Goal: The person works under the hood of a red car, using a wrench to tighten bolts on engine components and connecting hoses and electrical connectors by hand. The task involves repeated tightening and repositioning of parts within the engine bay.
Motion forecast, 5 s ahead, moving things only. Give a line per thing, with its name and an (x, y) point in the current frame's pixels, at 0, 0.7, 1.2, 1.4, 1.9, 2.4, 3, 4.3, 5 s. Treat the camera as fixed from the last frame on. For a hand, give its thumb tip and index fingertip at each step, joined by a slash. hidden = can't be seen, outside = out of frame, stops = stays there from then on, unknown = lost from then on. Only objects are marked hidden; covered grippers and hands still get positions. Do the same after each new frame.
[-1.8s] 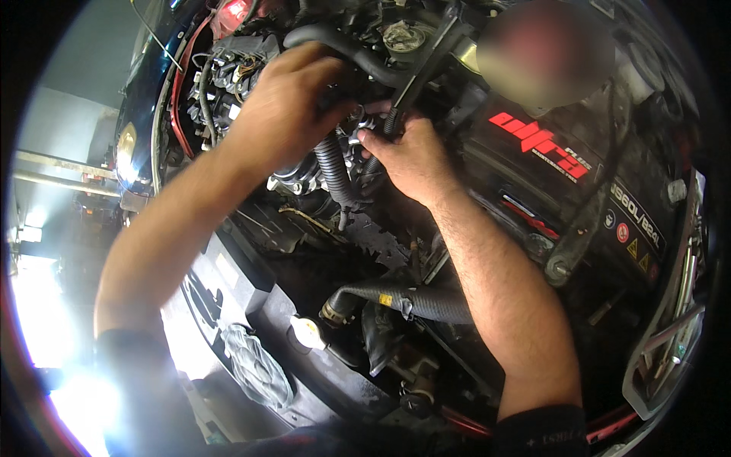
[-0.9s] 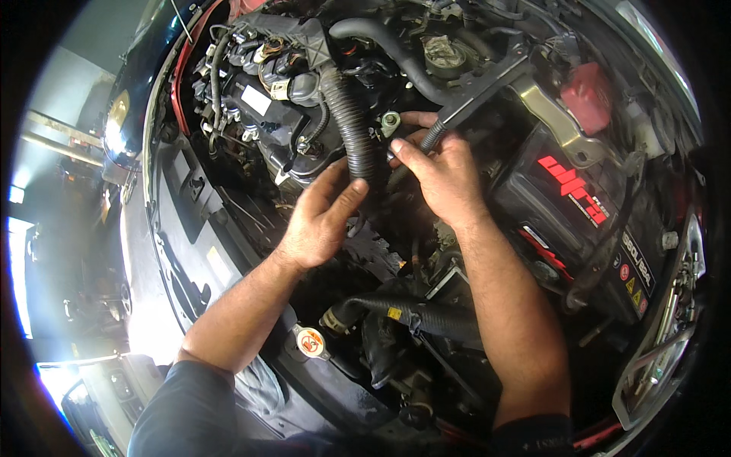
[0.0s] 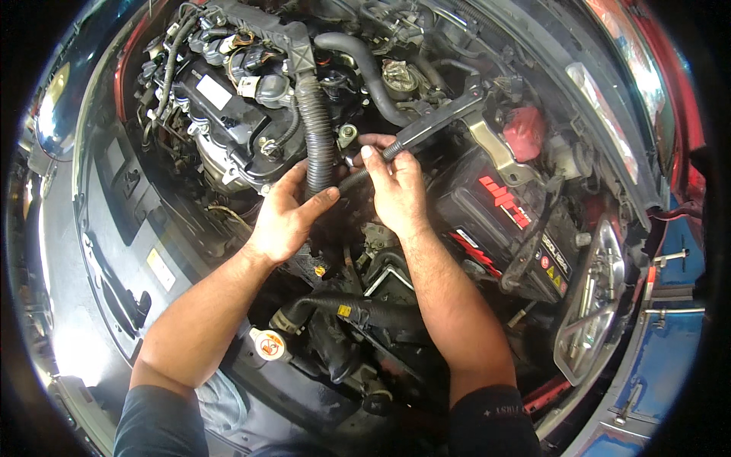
chrome ratchet wrench: (596, 299) (596, 299) (584, 302) (604, 267) (457, 102) (373, 92) (418, 194) (364, 172) (661, 218)
black corrugated wiring harness: (319, 139) (316, 117) (319, 122) (319, 121) (329, 129) (327, 127) (334, 125) stops
left hand: (337, 190)/(329, 165) (335, 174)/(336, 165) (330, 175)/(319, 159) (334, 177)/(320, 156) (338, 175)/(342, 156) (340, 174)/(344, 153) (343, 169)/(352, 155) (344, 191)/(348, 156) (344, 182)/(350, 155)
right hand: (364, 149)/(361, 142) (548, 329)/(554, 312) (609, 294)/(612, 300) (593, 278)/(604, 294) (421, 92)/(449, 93) (343, 109)/(371, 99) (337, 93)/(372, 114) (374, 140)/(353, 162) (653, 251)/(617, 252)

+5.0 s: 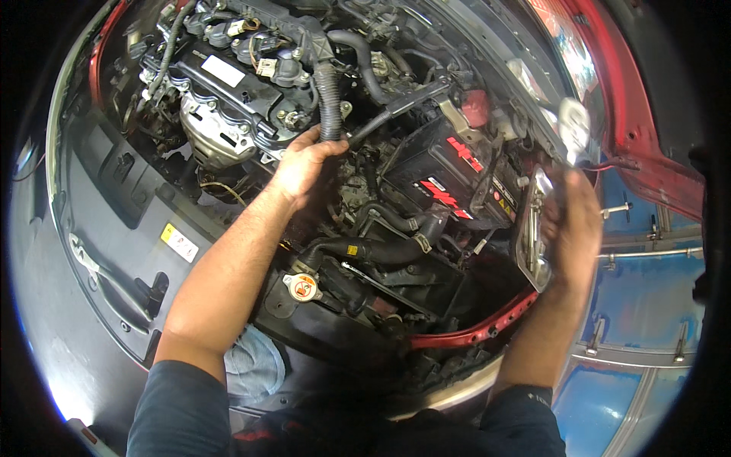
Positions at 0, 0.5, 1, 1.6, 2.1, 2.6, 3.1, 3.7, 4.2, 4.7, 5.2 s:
chrome ratchet wrench: (571, 154) (553, 234) (546, 255) stops
black corrugated wiring harness: (330, 103) (321, 107) (316, 110) (319, 107) (319, 107) (318, 115) (305, 118) stops
left hand: (344, 146)/(339, 126) (336, 148)/(329, 137) (335, 153)/(315, 139) (336, 150)/(319, 141) (335, 148)/(319, 138) (325, 169)/(314, 160) (313, 178)/(301, 164) (323, 175)/(305, 164) (319, 172)/(314, 165) (325, 172)/(317, 167) (315, 167)/(309, 162)
right hand: (569, 172)/(546, 177) (550, 243)/(552, 243) (595, 322)/(567, 316) (582, 453)/(540, 451) (576, 454)/(523, 456) (371, 203)/(364, 220) (335, 150)/(331, 142) (319, 145)/(317, 133) (315, 155)/(307, 138) (316, 156)/(308, 138) (309, 150)/(299, 134)

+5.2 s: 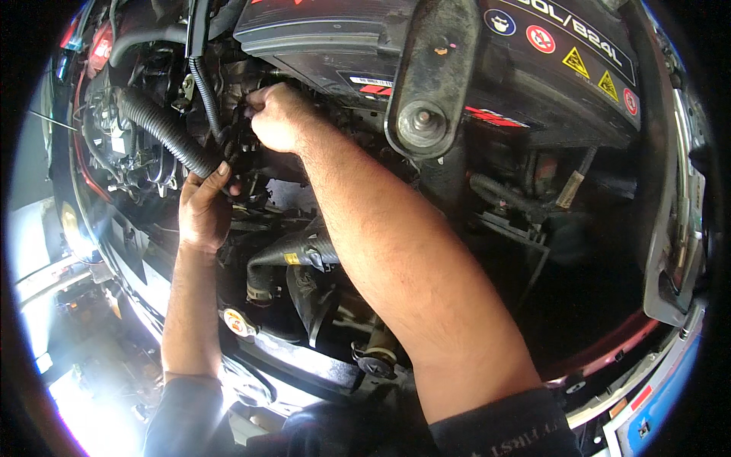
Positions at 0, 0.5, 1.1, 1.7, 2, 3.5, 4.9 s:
black corrugated wiring harness: (167, 133) (167, 134) (167, 136) (166, 135) (166, 135) (207, 107) (202, 106)
left hand: (223, 163)/(225, 155) (238, 157)/(229, 156) (236, 160)/(229, 148) (228, 164)/(223, 156) (229, 166)/(223, 160) (252, 156)/(252, 149) (250, 158)/(251, 152)
right hand: (260, 120)/(246, 109) (252, 120)/(241, 103) (252, 119)/(236, 103) (251, 113)/(243, 102) (250, 108)/(240, 94) (265, 178)/(290, 152) unknown

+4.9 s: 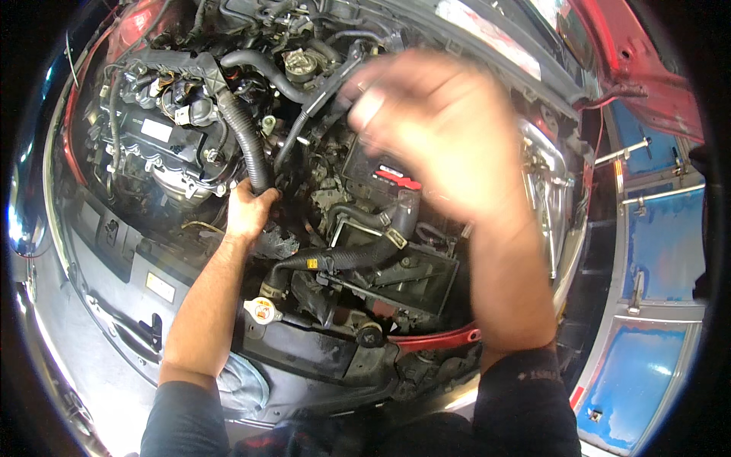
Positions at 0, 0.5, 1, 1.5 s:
right hand: (379, 113)/(372, 94) (292, 167)/(292, 165) (290, 156)/(289, 158) (290, 159)/(284, 157)

